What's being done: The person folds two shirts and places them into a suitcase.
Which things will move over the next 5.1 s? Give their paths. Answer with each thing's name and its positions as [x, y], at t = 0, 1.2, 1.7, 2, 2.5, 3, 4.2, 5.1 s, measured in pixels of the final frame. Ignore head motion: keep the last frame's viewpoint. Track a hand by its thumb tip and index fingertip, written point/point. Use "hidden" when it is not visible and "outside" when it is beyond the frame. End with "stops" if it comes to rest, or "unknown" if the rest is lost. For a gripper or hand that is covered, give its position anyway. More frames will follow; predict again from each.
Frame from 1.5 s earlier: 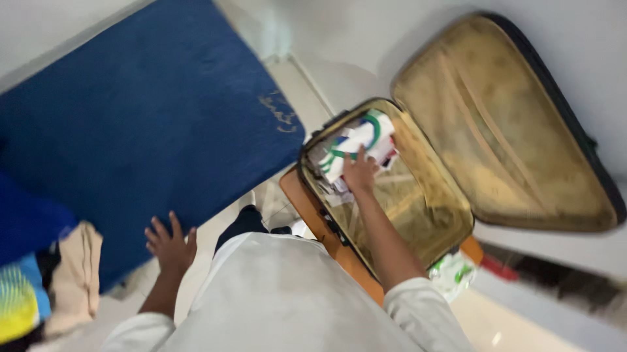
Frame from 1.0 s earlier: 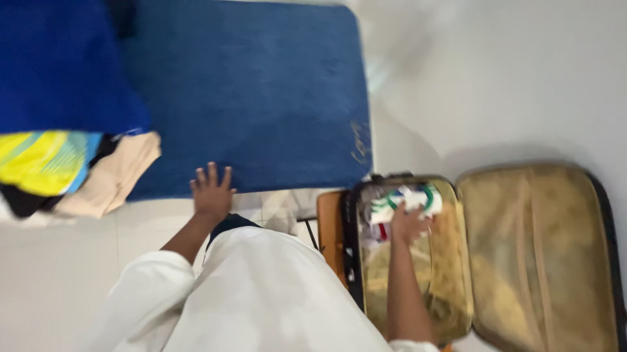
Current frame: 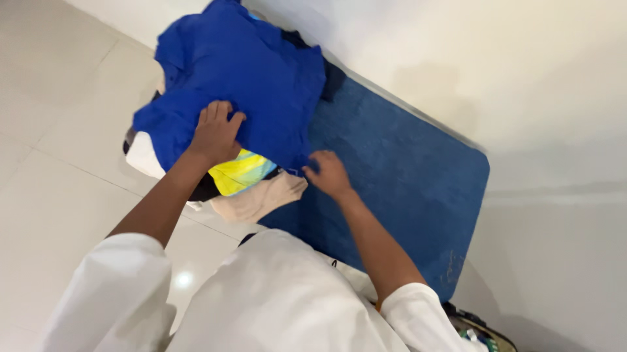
royal blue T-shirt: [235, 86] [230, 35] [324, 22] [418, 37] [417, 99] [383, 195] [378, 176] [443, 147]
left hand: [236, 142]/[243, 117] [157, 58]/[158, 41] unknown
right hand: [306, 168]/[311, 156] [313, 43]/[312, 36] [449, 22]/outside outside outside [558, 288]/[561, 281] [420, 271]/[417, 270] outside

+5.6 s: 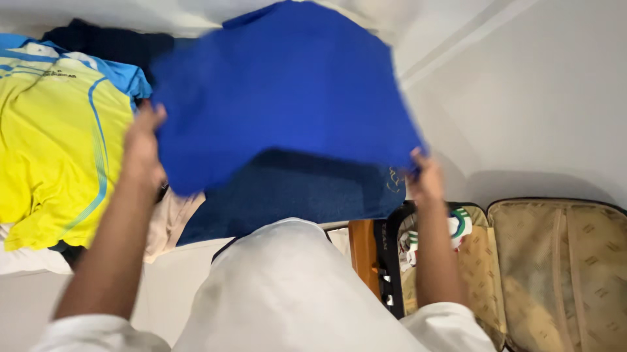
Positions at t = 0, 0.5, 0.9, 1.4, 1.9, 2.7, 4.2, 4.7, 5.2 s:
royal blue T-shirt: [286, 96] [289, 141] [293, 145] [296, 138] [297, 139] [295, 119] [290, 117] stops
left hand: [160, 108]/[171, 97] [215, 216]/[212, 208] [205, 218]/[204, 212] [215, 236]/[194, 211] [203, 239]/[205, 224] [197, 111]/[196, 108] [216, 99]/[200, 92] [216, 93]/[211, 86] [209, 89]/[206, 83]
right hand: [416, 150]/[414, 146] [366, 215]/[366, 214] [370, 219]/[369, 218] [351, 223]/[377, 204] [365, 214]/[365, 203] [380, 178]/[380, 175] [348, 170]/[359, 160] [251, 116]/[259, 109] [250, 109]/[256, 108]

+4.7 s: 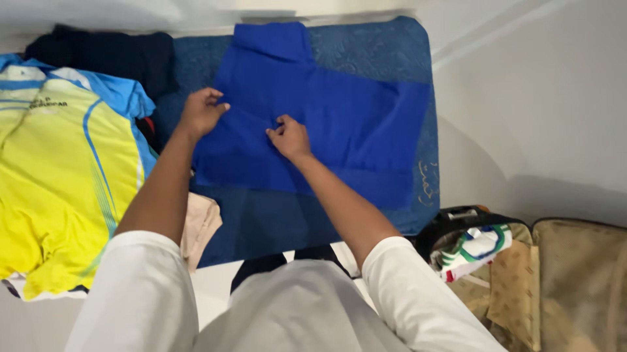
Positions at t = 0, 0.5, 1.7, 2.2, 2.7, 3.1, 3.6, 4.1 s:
royal blue T-shirt: [309, 127] [308, 126] [306, 138] [314, 139] [324, 165] [325, 171] [316, 166] [318, 170]
left hand: [228, 105]/[222, 96] [219, 106]/[217, 99] [236, 197]/[238, 168] [222, 190]/[229, 180] [225, 219]/[235, 211] [250, 237]/[239, 220] [247, 101]/[231, 92] [262, 88]/[255, 84]
right hand: [269, 131]/[279, 121] [269, 125]/[276, 124] [290, 199]/[282, 179] [372, 221]/[374, 202] [408, 239]/[403, 230] [403, 244]/[408, 231] [423, 148]/[425, 128] [414, 139]/[417, 125]

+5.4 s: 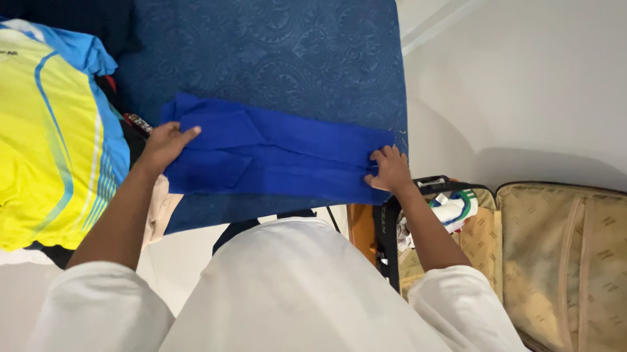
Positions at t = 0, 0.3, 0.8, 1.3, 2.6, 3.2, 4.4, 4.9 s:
royal blue T-shirt: [279, 154] [283, 156] [283, 157] [276, 156] [275, 155] [278, 155] [261, 146] [250, 145]
left hand: [197, 134]/[190, 136] [196, 124]/[194, 120] [198, 125]/[198, 117] [195, 118]/[188, 112] [226, 150]/[220, 123] [353, 143]/[357, 121] [324, 126]/[333, 127] [325, 129]/[323, 122]
right hand: [372, 175]/[374, 158] [384, 148]/[396, 142] [391, 140]/[398, 139] [275, 132]/[279, 127] [367, 186]/[383, 181] [356, 201]/[356, 205] [331, 203]/[338, 195] [319, 191]/[326, 190]

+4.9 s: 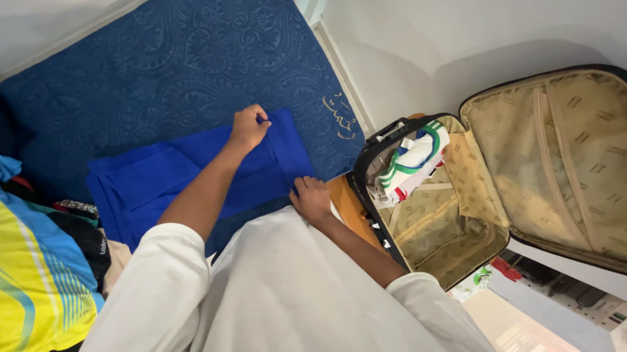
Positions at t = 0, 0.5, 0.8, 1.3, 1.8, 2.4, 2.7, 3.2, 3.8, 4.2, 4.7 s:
royal blue T-shirt: [199, 178] [198, 178] [198, 179] [198, 181] [196, 181] [192, 181] [192, 182] [192, 184] [193, 189] [188, 191] [184, 191]
left hand: [270, 122]/[265, 117] [303, 136]/[281, 129] [307, 136]/[284, 123] [287, 129]/[278, 124] [277, 121]/[263, 116] [269, 119]/[249, 121] [274, 128]/[256, 129] [271, 139]/[262, 134] [259, 144]/[240, 145] [254, 188]/[251, 187] [280, 207]/[262, 199]
right hand: [291, 191]/[297, 186] [292, 184]/[312, 168] [288, 187]/[312, 170] [295, 195]/[295, 182] [289, 189]/[286, 183] [278, 198]/[286, 185] [279, 187]/[293, 168] [278, 192]/[280, 171] [274, 204]/[264, 179] [269, 219]/[255, 185] [272, 174]/[245, 181]

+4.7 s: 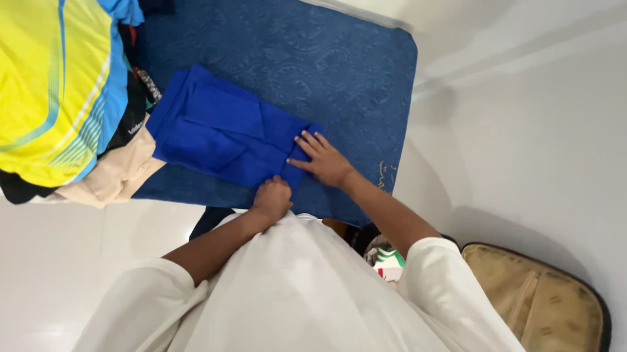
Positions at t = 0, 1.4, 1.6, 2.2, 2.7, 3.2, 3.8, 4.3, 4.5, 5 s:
royal blue T-shirt: [235, 132] [233, 137] [231, 133] [223, 130] [226, 124] [219, 121] [222, 118] [224, 113] stops
left hand: [290, 205]/[282, 188] [279, 175]/[271, 176] [275, 171]/[270, 174] [280, 172]/[265, 160] [263, 158]/[256, 153] [262, 160]/[247, 149] [250, 150]/[244, 142] [243, 144]/[233, 133] [247, 152]/[233, 132] [238, 145]/[227, 131]
right hand: [312, 174]/[289, 163] [298, 149]/[284, 138] [303, 157]/[283, 141] [279, 141]/[273, 139] [281, 149]/[259, 136] [267, 145]/[253, 137] [266, 140]/[242, 126] [256, 130]/[241, 123] [252, 128]/[239, 121] [258, 132]/[231, 117]

